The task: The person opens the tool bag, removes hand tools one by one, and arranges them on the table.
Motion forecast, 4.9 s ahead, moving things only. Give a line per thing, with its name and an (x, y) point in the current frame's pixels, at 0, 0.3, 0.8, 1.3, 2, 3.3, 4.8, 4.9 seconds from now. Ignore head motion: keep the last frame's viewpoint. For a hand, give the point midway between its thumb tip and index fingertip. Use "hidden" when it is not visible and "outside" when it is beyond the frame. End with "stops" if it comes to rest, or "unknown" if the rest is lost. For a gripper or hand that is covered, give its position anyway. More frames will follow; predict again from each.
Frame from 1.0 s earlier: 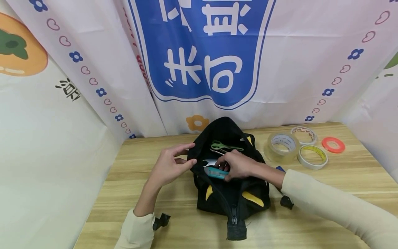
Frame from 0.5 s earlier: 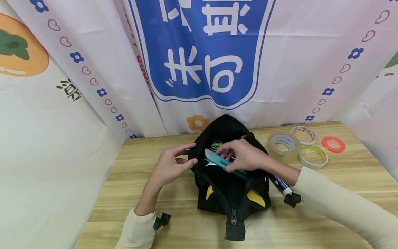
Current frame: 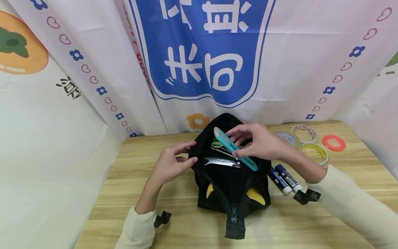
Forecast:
teal utility knife: (236, 149) (248, 149) (274, 155) (293, 166) (302, 176) (300, 191) stops
right hand: (225, 145) (237, 143) (261, 148) (279, 156) (290, 167) (291, 174) (242, 145) (238, 145)

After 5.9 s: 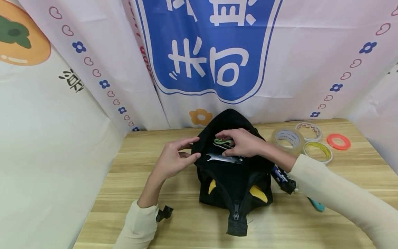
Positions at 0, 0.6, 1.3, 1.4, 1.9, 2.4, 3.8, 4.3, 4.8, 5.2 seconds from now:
silver utility knife: (224, 159) (220, 158) (222, 161) (221, 161) (226, 151) (238, 148) (302, 163) (317, 175) (322, 182) (321, 184)
right hand: (214, 145) (212, 153) (214, 160) (214, 160) (215, 150) (228, 145) (290, 156) (305, 166) (311, 174) (311, 174)

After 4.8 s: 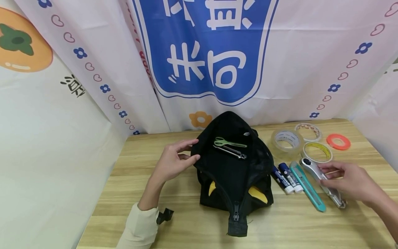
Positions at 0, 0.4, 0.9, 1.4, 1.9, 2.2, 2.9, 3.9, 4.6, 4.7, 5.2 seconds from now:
silver utility knife: (323, 183) (321, 183) (317, 184) (299, 175) stops
right hand: (312, 174) (311, 175) (309, 176) (298, 163) (275, 151) (261, 146) (230, 142) (213, 142) (214, 146) (214, 147) (219, 152)

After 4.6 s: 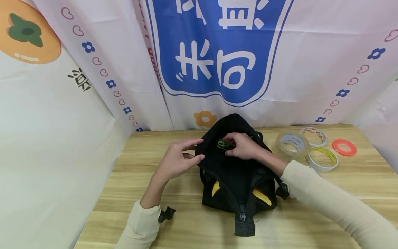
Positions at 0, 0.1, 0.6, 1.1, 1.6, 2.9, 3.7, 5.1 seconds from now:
black utility knife: (233, 152) (232, 152) (230, 152) (228, 159) (227, 160) (236, 154) (266, 152) (345, 183)
right hand: (218, 146) (218, 148) (223, 152) (222, 160) (219, 161) (225, 155) (254, 152) (330, 176)

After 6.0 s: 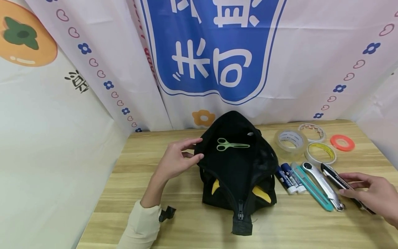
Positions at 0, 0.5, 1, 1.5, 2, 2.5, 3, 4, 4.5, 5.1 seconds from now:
black utility knife: (347, 188) (344, 190) (335, 179) stops
right hand: (333, 181) (330, 183) (319, 167) (295, 150) (267, 140) (251, 138) (228, 143) (214, 146) (210, 149) (211, 156)

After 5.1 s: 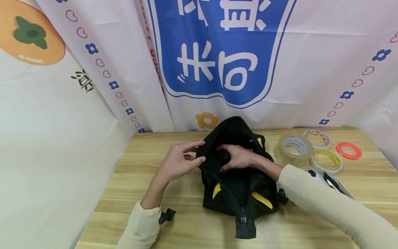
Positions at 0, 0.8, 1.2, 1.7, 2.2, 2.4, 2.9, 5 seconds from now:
small green scissors: (227, 154) (228, 156) (228, 157) (228, 160) (227, 158) (228, 156) (243, 148) hidden
right hand: (213, 159) (214, 154) (216, 155) (216, 159) (213, 156) (213, 154) (227, 145) unknown

